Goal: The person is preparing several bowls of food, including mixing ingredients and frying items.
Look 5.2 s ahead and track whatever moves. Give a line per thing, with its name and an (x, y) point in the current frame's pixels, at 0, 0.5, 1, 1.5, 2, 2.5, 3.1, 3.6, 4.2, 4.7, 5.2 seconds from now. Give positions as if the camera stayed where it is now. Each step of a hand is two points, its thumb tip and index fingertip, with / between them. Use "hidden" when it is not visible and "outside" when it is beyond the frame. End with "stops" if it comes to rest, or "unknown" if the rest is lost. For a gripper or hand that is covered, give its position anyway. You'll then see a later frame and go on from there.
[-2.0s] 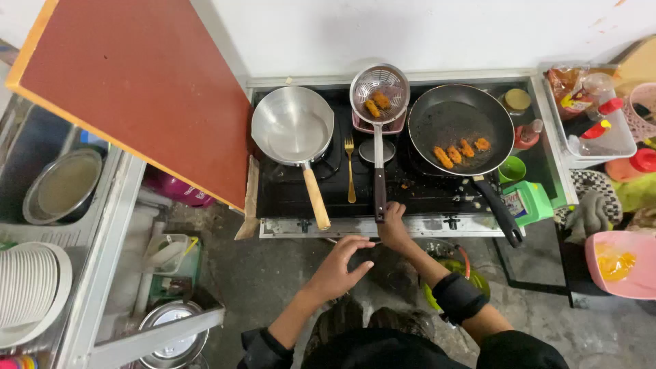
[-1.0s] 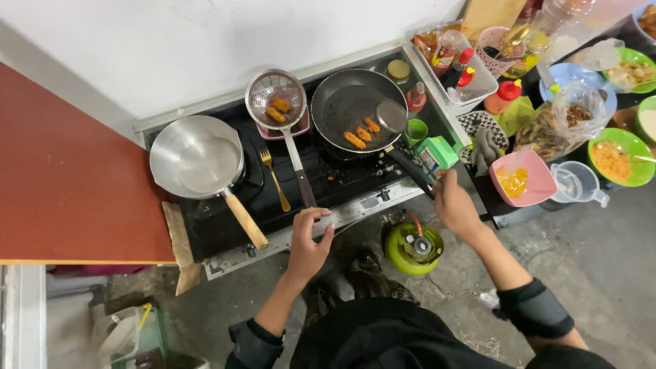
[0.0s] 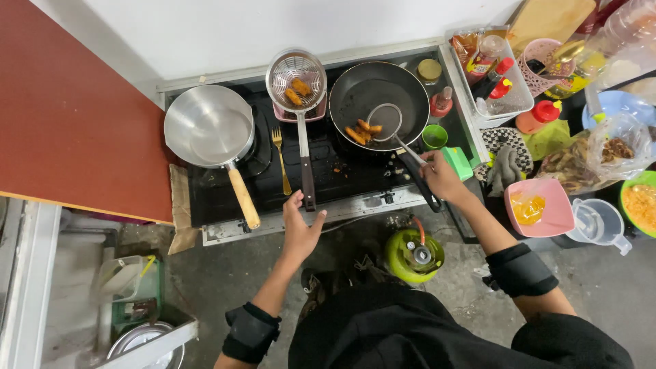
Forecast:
small mesh skimmer: (385, 123) (364, 119) (354, 107) (353, 107) (356, 112) (354, 110) (353, 107) (312, 75) (335, 86) (359, 97) (360, 95)
batch of fried breaded pieces: (363, 131) (349, 122) (342, 112) (342, 112) (342, 112) (339, 108) (338, 104) (304, 92) (300, 84) stops
left hand: (323, 212)/(299, 192) (318, 212)/(296, 190) (313, 213)/(292, 191) (311, 212)/(291, 191) (314, 208)/(293, 186) (316, 202)/(294, 182) (306, 186)/(303, 179) (306, 186)/(304, 180) (309, 189)/(304, 181) (311, 188)/(307, 182) (312, 188)/(289, 175)
right hand: (425, 166)/(424, 158) (394, 166)/(395, 158) (378, 155)/(380, 147) (376, 155)/(379, 147) (375, 151)/(377, 148) (372, 150)/(373, 148) (369, 147)/(369, 144) (336, 127)/(339, 116) (357, 135)/(359, 130) (387, 158)/(389, 144) (385, 162)/(388, 153)

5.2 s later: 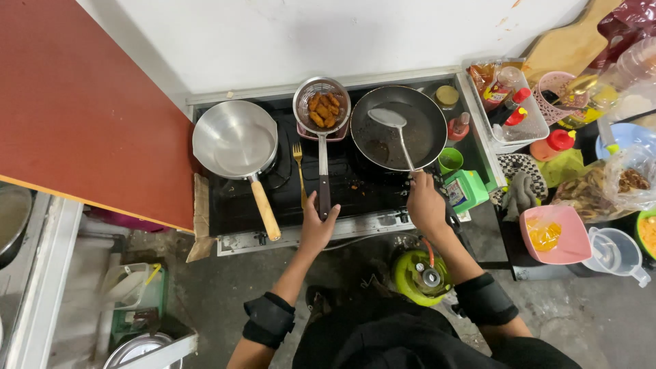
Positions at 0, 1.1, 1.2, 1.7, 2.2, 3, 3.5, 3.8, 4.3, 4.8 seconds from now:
small mesh skimmer: (390, 119) (443, 112) (440, 112) (415, 109) (385, 114) (407, 125) (411, 138) (385, 141) (423, 109) (383, 136)
left hand: (338, 206)/(314, 191) (343, 215)/(322, 192) (344, 216)/(322, 192) (348, 213)/(327, 190) (350, 214)/(330, 192) (353, 213)/(334, 190) (351, 214)/(333, 191) (348, 214)/(331, 191) stops
right hand: (412, 184)/(414, 176) (463, 158)/(466, 148) (462, 159)/(465, 149) (449, 159)/(448, 147) (433, 156)/(427, 142) (450, 180)/(445, 163) (444, 186)/(441, 176) (418, 183)/(413, 177) (445, 151)/(446, 143) (417, 174)/(413, 167)

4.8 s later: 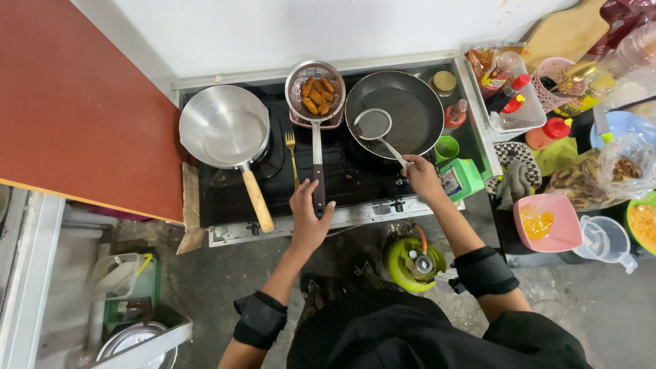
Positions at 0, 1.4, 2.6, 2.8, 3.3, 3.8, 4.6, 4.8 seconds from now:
small mesh skimmer: (374, 125) (371, 130) (381, 130) (371, 132) (426, 127) (380, 134) (368, 125) (366, 131)
right hand: (408, 163)/(404, 157) (412, 171)/(405, 164) (415, 174)/(412, 167) (414, 173)/(407, 167) (459, 175)/(459, 164) (418, 174)/(414, 167) (409, 167)/(401, 163) (409, 172)/(401, 167)

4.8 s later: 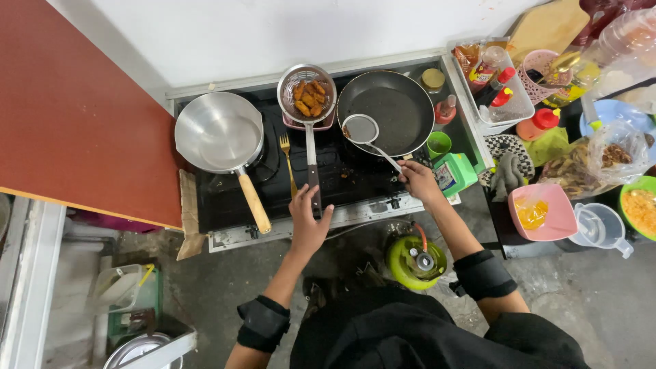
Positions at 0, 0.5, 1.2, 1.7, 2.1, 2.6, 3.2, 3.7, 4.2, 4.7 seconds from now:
small mesh skimmer: (361, 130) (352, 136) (348, 133) (362, 141) (361, 158) (300, 235) (156, 316) (86, 218) (91, 142) (90, 117)
left hand: (332, 209)/(317, 188) (331, 209)/(315, 188) (327, 208)/(311, 188) (326, 213)/(312, 192) (324, 237)/(313, 211) (259, 308)/(237, 279) outside (29, 317)/outside (26, 264)/(3, 242) (31, 249)/(9, 231)
right hand: (404, 168)/(397, 164) (400, 176)/(391, 171) (402, 176)/(393, 171) (410, 184)/(403, 179) (414, 217)/(405, 210) (375, 298)/(365, 284) (235, 339)/(227, 328) (141, 256)/(139, 255) (135, 198)/(126, 175) (129, 182)/(126, 166)

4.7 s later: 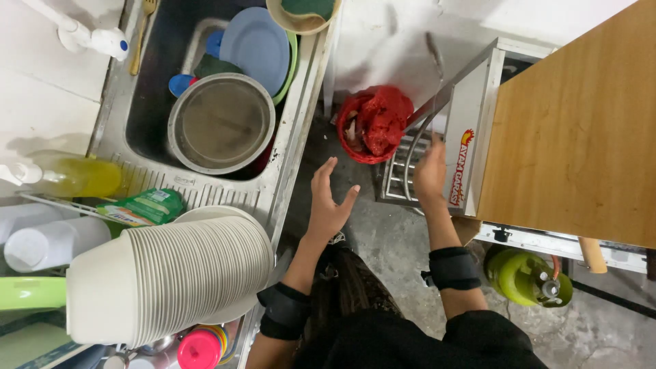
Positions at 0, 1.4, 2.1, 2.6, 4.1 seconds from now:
small mesh skimmer: (436, 62) outside outside outside outside
left hand: (358, 189)/(334, 160) (481, 320)/(487, 291) (634, 330)/(641, 309) (638, 297)/(636, 277) outside
right hand: (430, 146)/(438, 128) outside outside (607, 256)/(618, 240) outside

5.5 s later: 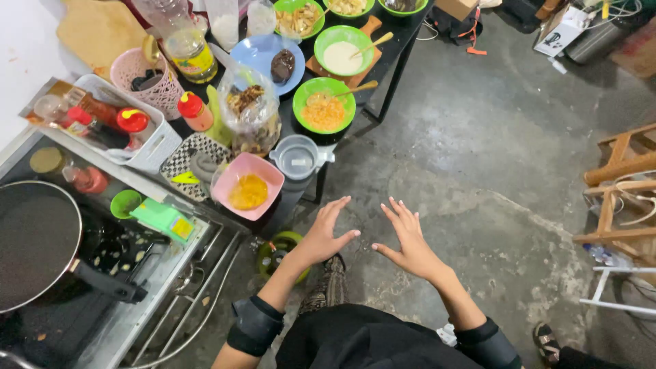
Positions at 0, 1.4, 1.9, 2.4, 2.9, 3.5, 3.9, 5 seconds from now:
gold fork with crumbs: (356, 89) (335, 113) (339, 110) (336, 104) (360, 98) stops
left hand: (357, 235)/(349, 197) (337, 113)/(321, 115) (347, 125)/(332, 137) (347, 103)/(335, 103) (354, 59)/(338, 51) (345, 7)/(326, 1) (345, 1)/outside (345, 7)/(328, 3)
right hand: (375, 248)/(384, 206) (355, 94)/(350, 93) (365, 83)/(352, 74) (358, 75)/(353, 73) (375, 43)/(369, 36) outside outside outside

